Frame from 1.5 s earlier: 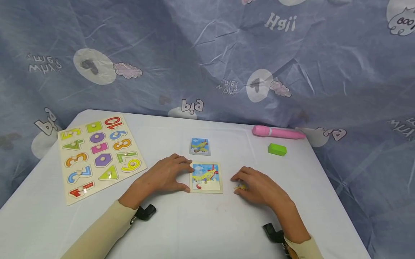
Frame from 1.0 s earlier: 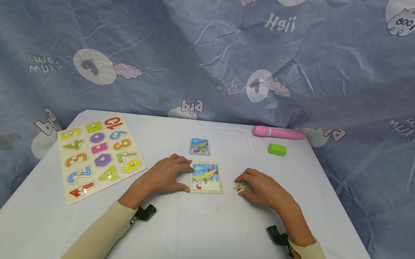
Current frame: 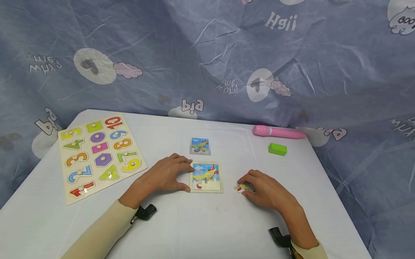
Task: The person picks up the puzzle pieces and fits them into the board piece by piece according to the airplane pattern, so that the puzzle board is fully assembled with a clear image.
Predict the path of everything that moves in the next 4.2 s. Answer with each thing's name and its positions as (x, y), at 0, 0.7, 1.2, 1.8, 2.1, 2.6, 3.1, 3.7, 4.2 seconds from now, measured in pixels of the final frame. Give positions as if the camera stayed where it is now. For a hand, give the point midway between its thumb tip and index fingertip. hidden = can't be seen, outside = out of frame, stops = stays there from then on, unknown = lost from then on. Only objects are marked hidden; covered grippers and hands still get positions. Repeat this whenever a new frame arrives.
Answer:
yellow and red jigsaw piece: (242, 188) (233, 185) (224, 183) (212, 183) (209, 184) stops
right hand: (247, 190) (237, 187) (230, 184) (219, 187) (215, 187) (211, 187) stops

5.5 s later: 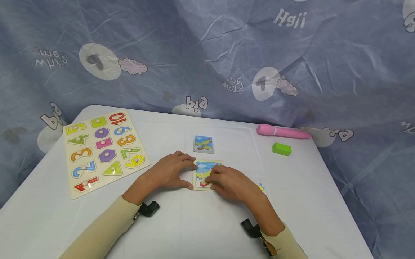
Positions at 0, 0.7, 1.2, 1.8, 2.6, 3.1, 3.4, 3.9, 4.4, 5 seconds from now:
right hand: (214, 186) (222, 186) (226, 186) (234, 186) (243, 186) (249, 187) (253, 187) (259, 188) (263, 189) (263, 190)

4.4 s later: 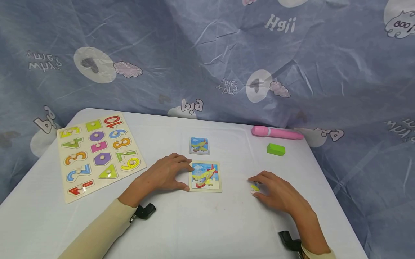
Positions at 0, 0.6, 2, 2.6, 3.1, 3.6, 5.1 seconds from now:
yellow, blue and white jigsaw piece: (255, 189) (255, 188) (246, 187) (240, 184) (233, 184) (227, 184) (214, 183)
right hand: (258, 189) (258, 190) (250, 189) (243, 187) (236, 186) (230, 187) (218, 187)

